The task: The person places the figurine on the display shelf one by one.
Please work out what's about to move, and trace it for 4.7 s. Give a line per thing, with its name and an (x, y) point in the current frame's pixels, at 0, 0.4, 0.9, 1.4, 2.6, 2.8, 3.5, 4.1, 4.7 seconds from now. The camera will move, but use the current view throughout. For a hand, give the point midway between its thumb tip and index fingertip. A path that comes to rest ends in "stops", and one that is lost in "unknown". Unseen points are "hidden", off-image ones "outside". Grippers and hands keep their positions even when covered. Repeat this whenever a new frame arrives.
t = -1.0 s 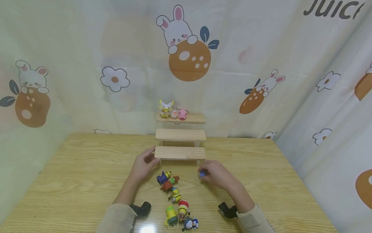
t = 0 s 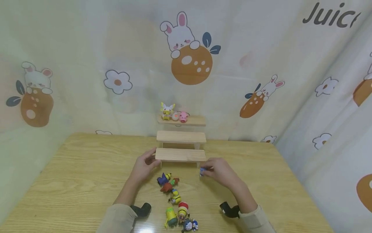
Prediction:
small blue figurine: (202, 172) (203, 154) (200, 123) (195, 117) (192, 116) stops
right hand: (206, 168) (208, 151) (205, 122) (199, 115) (196, 116) (197, 116) (191, 148) (177, 182) (168, 189)

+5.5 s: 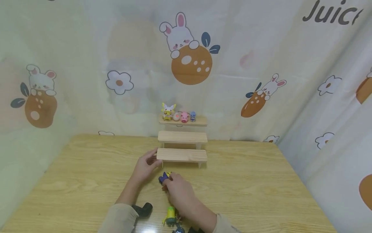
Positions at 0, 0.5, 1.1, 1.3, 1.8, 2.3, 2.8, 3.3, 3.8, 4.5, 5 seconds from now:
brown and green figurine: hidden (180, 176) (184, 176) (185, 175) (187, 175) (185, 176) (186, 175) (180, 156) (172, 134) (167, 129) (167, 129)
right hand: (172, 185) (180, 175) (188, 172) (188, 174) (190, 173) (189, 174) (191, 173) (188, 153) (179, 130) (173, 124) (172, 123)

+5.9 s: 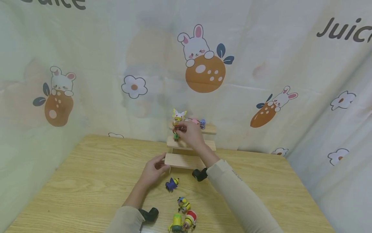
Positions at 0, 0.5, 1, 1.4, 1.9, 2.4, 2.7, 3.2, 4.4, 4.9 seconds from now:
right hand: (182, 128) (182, 129) (186, 128) (185, 143) (180, 177) (178, 181) stops

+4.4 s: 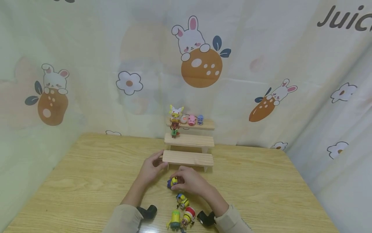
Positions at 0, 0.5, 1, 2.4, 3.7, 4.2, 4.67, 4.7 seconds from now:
minion figurine with dark blue cape: (173, 183) (173, 181) (176, 180) (188, 137) (184, 133) stops
right hand: (177, 182) (177, 180) (181, 179) (194, 133) (190, 130) stops

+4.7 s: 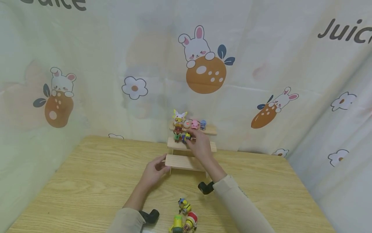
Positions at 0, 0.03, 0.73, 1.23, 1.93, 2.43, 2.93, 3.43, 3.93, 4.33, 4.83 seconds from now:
yellow minion figurine with light blue trim: (184, 206) (184, 206) (184, 206) (184, 206) (186, 201) (190, 190) (190, 190) (191, 189) (195, 185) stops
right hand: (192, 135) (192, 135) (202, 148) (193, 187) (188, 198) (193, 187) (195, 187) (196, 187) (199, 183) stops

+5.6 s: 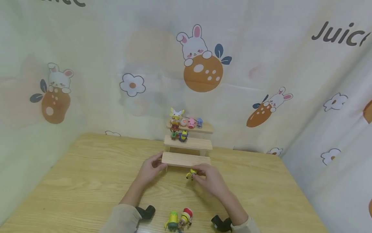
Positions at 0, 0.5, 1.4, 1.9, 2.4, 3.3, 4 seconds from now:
yellow minion figurine with light blue trim: (191, 174) (197, 142) (192, 136) stops
right hand: (197, 170) (203, 140) (199, 133) (199, 134) (198, 135) (200, 134) (194, 182)

